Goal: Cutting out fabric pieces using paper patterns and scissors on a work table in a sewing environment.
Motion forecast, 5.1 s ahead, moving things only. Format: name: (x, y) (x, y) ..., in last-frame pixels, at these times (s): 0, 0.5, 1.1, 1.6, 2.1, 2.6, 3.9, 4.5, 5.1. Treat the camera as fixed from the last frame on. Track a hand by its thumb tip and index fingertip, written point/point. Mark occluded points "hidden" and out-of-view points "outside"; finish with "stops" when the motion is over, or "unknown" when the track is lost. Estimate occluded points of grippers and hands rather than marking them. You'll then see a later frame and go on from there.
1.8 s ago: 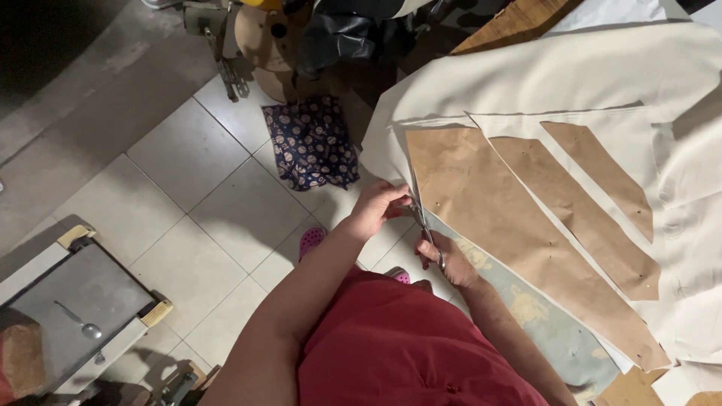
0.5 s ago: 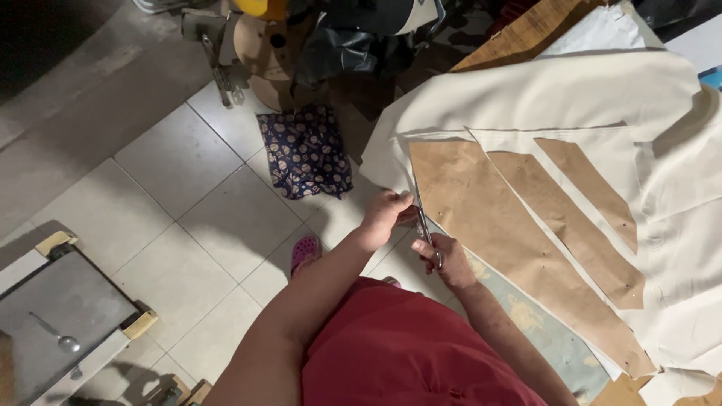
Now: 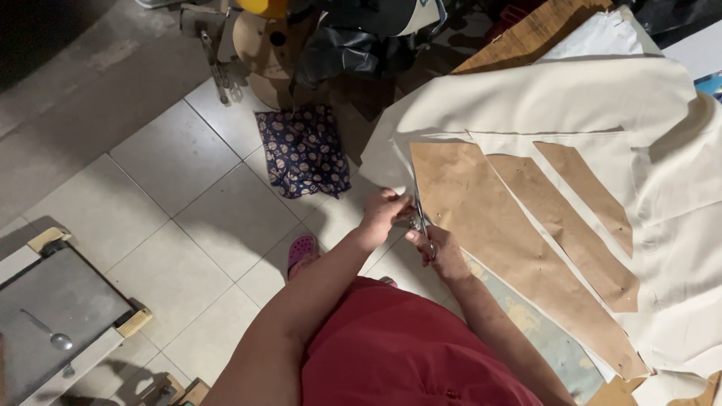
metal scissors: (422, 219) (418, 209) (417, 199) (417, 194) (416, 193) (416, 192) (411, 169) (408, 158) (410, 145)
large cream fabric: (584, 120) (582, 119) (582, 119) (582, 120) (581, 120) (581, 119) (576, 118) (572, 114) (573, 100)
right hand: (406, 233)/(419, 249) (405, 221)/(416, 239) (408, 205)/(415, 229) (406, 196)/(411, 221) (403, 194)/(414, 219) (403, 200)/(413, 219) (399, 178)/(409, 201) (398, 172)/(409, 193) (397, 160)/(408, 178)

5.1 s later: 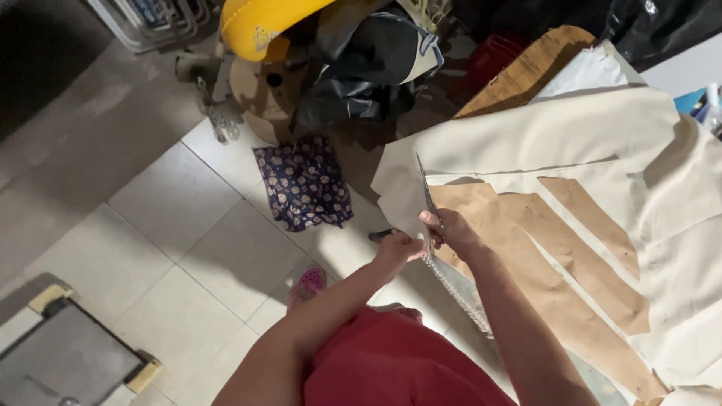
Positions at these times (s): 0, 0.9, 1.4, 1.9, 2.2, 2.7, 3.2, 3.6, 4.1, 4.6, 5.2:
metal scissors: (429, 197) (437, 216) (413, 195) (387, 203) (398, 188) (413, 175) (425, 169) (426, 170) (428, 171) (429, 173) (435, 172)
large cream fabric: (582, 151) (601, 128) (589, 116) (527, 130) (533, 124) (536, 121) (544, 111) stops
left hand: (425, 247)/(416, 250) (436, 149)/(429, 143) (416, 176)/(428, 155) (414, 181)/(433, 165) (421, 178)/(437, 167) (426, 170)/(440, 165) (439, 160)/(436, 156) (441, 160)/(441, 158) (436, 164)/(439, 161) stops
right hand: (418, 213)/(429, 229) (424, 231)/(425, 252) (394, 201)/(384, 218) (366, 198)/(354, 211) (376, 174)/(366, 188) (399, 160)/(385, 171) (405, 154)/(389, 168) (405, 153)/(390, 167) (408, 156)/(392, 169) (415, 158)/(398, 171) (421, 158)/(405, 170)

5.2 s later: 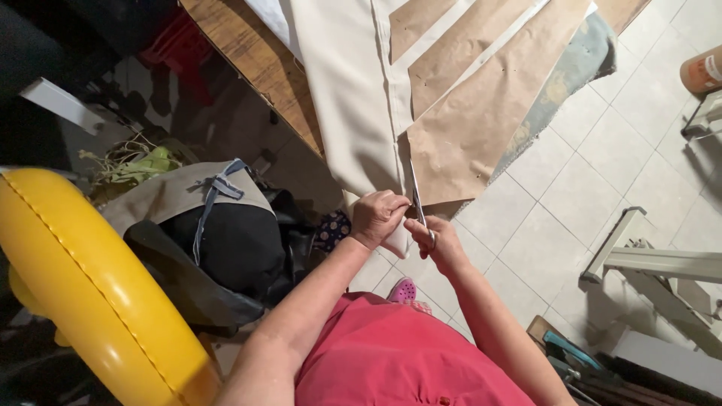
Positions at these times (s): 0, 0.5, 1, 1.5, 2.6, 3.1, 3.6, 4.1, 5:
metal scissors: (419, 205) (417, 191) (416, 186) (416, 181) (414, 168) (413, 165) (412, 161) (422, 180) (471, 257)
large cream fabric: (350, 70) (351, 68) (350, 64) (347, 63) (344, 59) (344, 56) (344, 53) (347, 49) outside
left hand: (406, 205)/(406, 205) (405, 205)/(404, 205) (402, 206)/(401, 207) (399, 205)/(401, 206) (397, 206)/(396, 208) (388, 203)/(390, 215) (389, 202)/(389, 215) (364, 168)/(368, 165) (455, 210)/(457, 189)
right hand: (406, 221)/(414, 236) (404, 207)/(413, 224) (406, 199)/(414, 219) (399, 190)/(409, 211) (404, 181)/(413, 200) (401, 178)/(413, 196) (400, 174)/(412, 192) (414, 209)/(423, 219) (486, 278)/(454, 280)

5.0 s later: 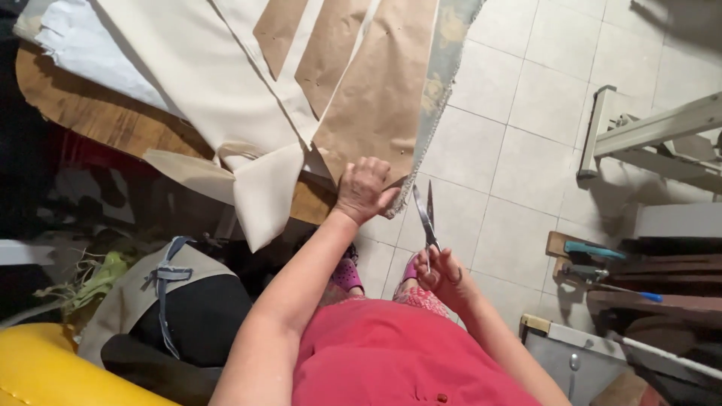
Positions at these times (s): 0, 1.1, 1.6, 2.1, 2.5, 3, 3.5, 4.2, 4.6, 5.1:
metal scissors: (429, 230) (410, 224) (408, 208) (408, 202) (410, 200) (410, 201) (414, 193) (412, 182) (412, 176) (417, 166)
left hand: (395, 191)/(386, 171) (393, 181)/(386, 179) (394, 156)/(383, 154) (395, 151)/(398, 124) stops
right hand: (448, 246)/(422, 258) (427, 241)/(401, 251) (428, 226)/(392, 225) (423, 222)/(387, 218) (418, 220)/(390, 222) (415, 218)/(393, 223) (421, 208)/(398, 215) (420, 194)/(398, 201) (426, 180)/(398, 185) (438, 172)/(406, 177)

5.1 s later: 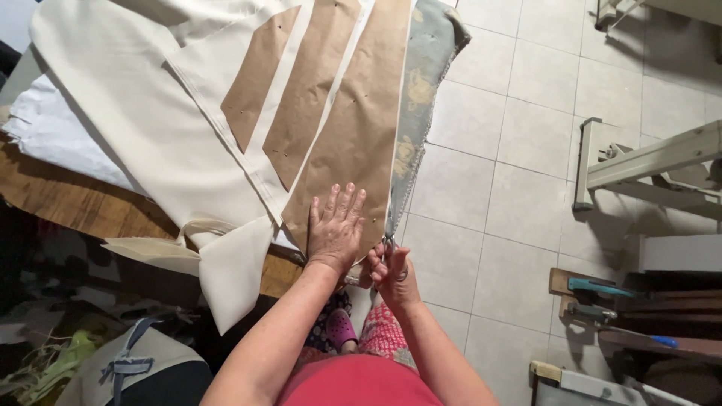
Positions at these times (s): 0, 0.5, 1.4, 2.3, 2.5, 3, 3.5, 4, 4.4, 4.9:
metal scissors: (387, 240) (389, 239) (391, 232) (387, 210) (392, 204) (392, 194) (393, 182) (393, 173) (393, 167) (394, 158)
left hand: (362, 220)/(364, 192) (368, 192)/(363, 176) (370, 167)/(375, 140) stops
right hand: (407, 248)/(377, 250) (403, 247)/(375, 253) (401, 241)/(382, 251) (404, 217)/(377, 225) (398, 214)/(380, 227) (401, 201)/(379, 213) (405, 189)/(380, 201) (408, 178)/(381, 190) (402, 174)/(383, 187) (399, 162)/(385, 176)

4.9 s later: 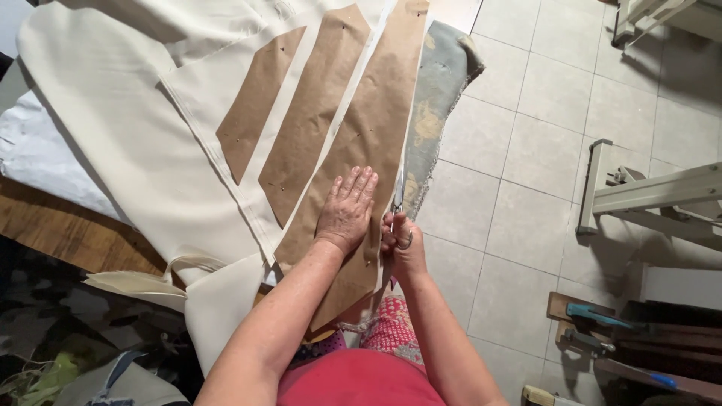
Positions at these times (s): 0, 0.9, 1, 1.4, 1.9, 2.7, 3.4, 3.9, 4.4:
metal scissors: (397, 203) (402, 177) (402, 174) (406, 161) (409, 160) (415, 149) (412, 128) (411, 121) (412, 108)
left hand: (371, 203)/(376, 175) (371, 199)/(376, 171) (371, 199)/(376, 171) (372, 198)/(377, 170) (395, 121)/(398, 94) (395, 120)/(396, 91) stops
right hand: (402, 210)/(386, 220) (405, 179)/(390, 195) (405, 177)/(392, 194) (409, 162)/(393, 179) (405, 165)/(394, 184) (412, 153)/(401, 172) (416, 133)/(399, 151) (413, 123)/(398, 141) (413, 109)/(400, 129)

